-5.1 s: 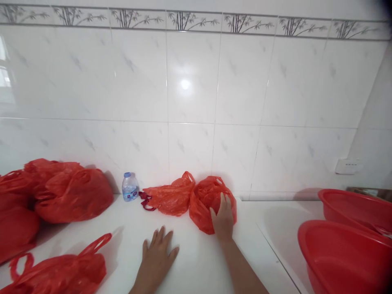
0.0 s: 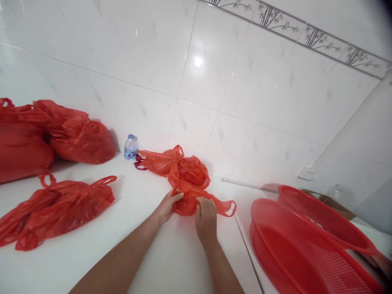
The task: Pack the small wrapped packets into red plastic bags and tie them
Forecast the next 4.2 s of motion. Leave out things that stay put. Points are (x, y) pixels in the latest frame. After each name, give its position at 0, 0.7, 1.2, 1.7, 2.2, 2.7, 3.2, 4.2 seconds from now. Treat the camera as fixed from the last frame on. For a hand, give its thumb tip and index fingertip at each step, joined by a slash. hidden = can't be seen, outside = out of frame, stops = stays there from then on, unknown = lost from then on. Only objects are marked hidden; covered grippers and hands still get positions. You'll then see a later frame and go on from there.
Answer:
red plastic bag: (196, 202) (196, 214) (200, 228) (197, 223) (196, 219) (193, 217) (193, 216) (188, 207)
left hand: (184, 193)/(186, 189) (194, 209)/(195, 211) (184, 233)/(194, 221) (182, 220)/(182, 215) (192, 215)/(196, 217) (195, 229)/(200, 225) (194, 230)/(200, 226) (195, 224)/(199, 217)
right hand: (199, 207)/(197, 202) (197, 221)/(201, 222) (210, 209)/(210, 215) (218, 216)/(211, 215) (220, 207)/(213, 203) (216, 207)/(210, 203) (215, 206)/(211, 203) (285, 248)/(265, 233)

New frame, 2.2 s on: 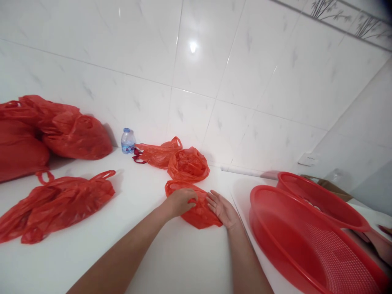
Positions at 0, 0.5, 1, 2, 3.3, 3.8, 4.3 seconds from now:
red plastic bag: (196, 207) (193, 206) (193, 204) (188, 197) stops
red plastic colander basket: (322, 201) (322, 201) (322, 201) (322, 201) hidden hidden (255, 178)
left hand: (192, 204)/(196, 205) (195, 217)/(200, 212) (195, 217)/(200, 213) (196, 212)/(200, 205) (204, 238)/(211, 225) stops
right hand: (219, 195)/(213, 191) (216, 195)/(210, 191) (214, 195)/(210, 191) (283, 229)/(264, 216) unknown

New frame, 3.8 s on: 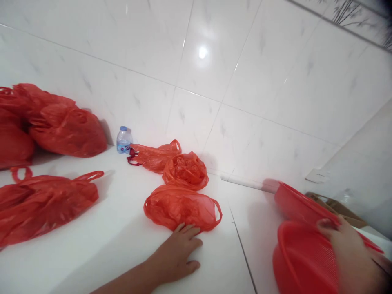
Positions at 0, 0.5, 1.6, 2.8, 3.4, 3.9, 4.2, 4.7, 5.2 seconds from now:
red plastic bag: (182, 208) (182, 208) (182, 208) (182, 208) (171, 229) (172, 231) (174, 228) (178, 222) (178, 228)
red plastic colander basket: (309, 261) (309, 261) outside (343, 269) stops
red plastic colander basket: hidden (259, 195) (240, 201) (246, 220) outside stops
bunch of small wrapped packets: (336, 242) (336, 242) (336, 242) (336, 242) (336, 242) (300, 249) (282, 252) (256, 257) (232, 214)
left hand: (197, 267)/(203, 250) (194, 266)/(202, 251) (189, 250)/(189, 257) (170, 227)/(177, 217) (148, 202)/(142, 190) (147, 203)/(145, 201) unknown

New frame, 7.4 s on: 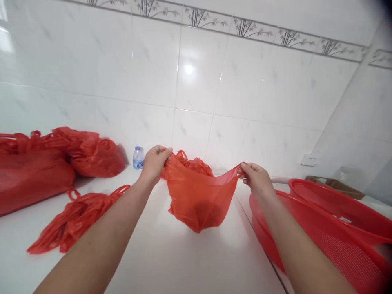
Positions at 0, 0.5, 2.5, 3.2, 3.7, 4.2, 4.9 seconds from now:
red plastic bag: (200, 198) (192, 207) (196, 218) (198, 219) (198, 219) (199, 219) (198, 213)
left hand: (173, 149)/(167, 154) (161, 191)/(155, 176) unknown
right hand: (240, 164)/(241, 170) (234, 200)/(236, 191) (193, 196)/(193, 191) (201, 194)/(199, 189) (200, 199)/(199, 193) (204, 200)/(200, 196) (214, 192)/(217, 190)

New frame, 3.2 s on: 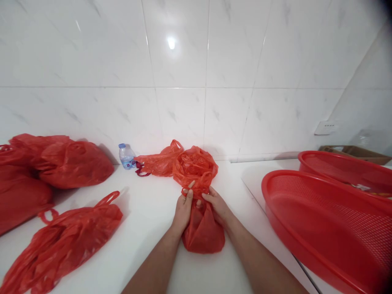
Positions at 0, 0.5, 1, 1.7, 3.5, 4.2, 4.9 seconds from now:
red plastic bag: (203, 225) (203, 225) (204, 223) (200, 219) (209, 232) (116, 235) (93, 246)
left hand: (194, 190)/(198, 186) (194, 191)/(199, 193) (198, 195)/(198, 192) (174, 202)/(177, 203) (204, 228)/(201, 233) (118, 232)/(101, 222) (140, 246)/(142, 223)
right hand: (202, 194)/(200, 186) (202, 199)/(201, 191) (208, 197)/(203, 193) (218, 187)/(222, 183) (197, 239)/(201, 229) (205, 223)/(204, 207) (201, 195)/(202, 182)

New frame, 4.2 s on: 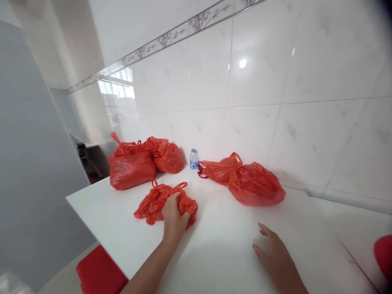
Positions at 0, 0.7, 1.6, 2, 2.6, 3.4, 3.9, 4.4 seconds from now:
red plastic bag: (186, 209) (170, 211) stops
red plastic bag: hidden hidden (262, 190) (274, 190) (272, 208) (256, 214) (264, 224) (259, 230)
left hand: (190, 207)/(182, 195) (199, 226)/(203, 210) (260, 200)/(246, 176) (258, 196)/(250, 183) (254, 205)/(245, 183) (237, 208)/(234, 205) (233, 205)/(230, 207) (243, 216)/(241, 206)
right hand: (258, 244)/(260, 227) (258, 213)/(261, 200) (271, 194)/(270, 192) (300, 203)/(304, 205) (328, 232)/(329, 236) (285, 220)/(288, 224) (276, 218)/(275, 213) unknown

